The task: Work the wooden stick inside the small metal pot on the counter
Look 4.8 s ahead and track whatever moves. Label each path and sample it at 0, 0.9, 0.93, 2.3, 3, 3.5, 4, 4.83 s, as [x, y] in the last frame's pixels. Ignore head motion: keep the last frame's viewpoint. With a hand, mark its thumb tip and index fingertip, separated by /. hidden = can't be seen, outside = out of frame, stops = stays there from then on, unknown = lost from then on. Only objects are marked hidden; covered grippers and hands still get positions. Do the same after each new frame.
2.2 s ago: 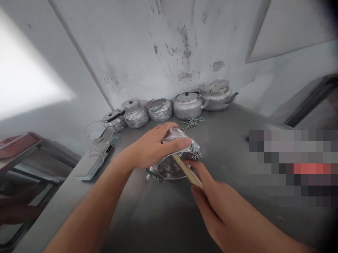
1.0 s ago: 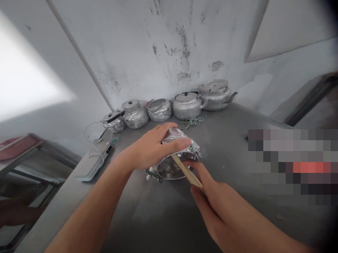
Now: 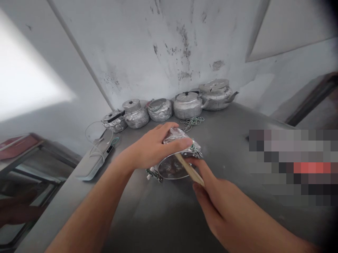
wooden stick: [196, 176] [193, 179] [194, 179] [192, 181] [191, 181] [191, 183] [188, 191] [189, 186]
right hand: [197, 187]/[182, 164] [196, 187]/[182, 165] [196, 186]/[181, 166] [194, 190]/[181, 168] [196, 191]/[180, 166] [192, 191]/[184, 189] [182, 197]/[191, 223] [185, 186]/[183, 195]

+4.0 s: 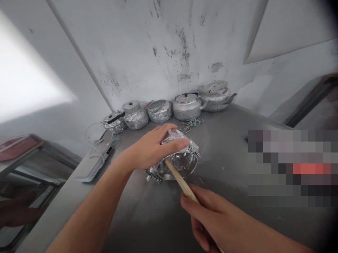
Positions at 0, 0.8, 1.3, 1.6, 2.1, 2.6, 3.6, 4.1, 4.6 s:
wooden stick: [187, 192] [189, 186] [193, 190] [195, 177] [195, 183] [196, 189] [196, 185] [197, 187] hidden
left hand: [189, 139]/[180, 128] [187, 141]/[181, 127] [183, 141]/[180, 127] [183, 141]/[178, 126] [182, 142]/[176, 126] [187, 143]/[178, 125] [190, 141]/[182, 126] [188, 141]/[181, 126] [186, 142]/[182, 127]
right hand: [181, 197]/[190, 223] [184, 187]/[182, 196] [187, 188]/[190, 206] [191, 179]/[196, 198] unknown

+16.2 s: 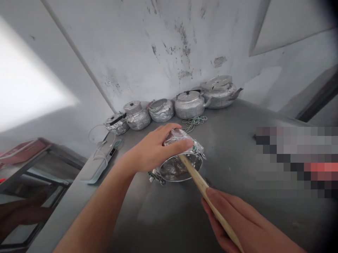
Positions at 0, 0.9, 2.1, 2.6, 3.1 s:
right hand: [199, 191]/[207, 223] [194, 204]/[206, 224] [204, 191]/[209, 224] [206, 191]/[204, 222] [206, 197]/[202, 224]

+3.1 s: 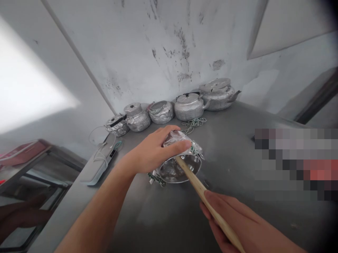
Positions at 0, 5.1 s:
wooden stick: [203, 193] [206, 182]
small dented metal pot: [178, 157] [176, 149]
left hand: [191, 141]/[184, 129] [181, 132]/[176, 126]
right hand: [205, 198]/[202, 225] [200, 190]/[215, 215]

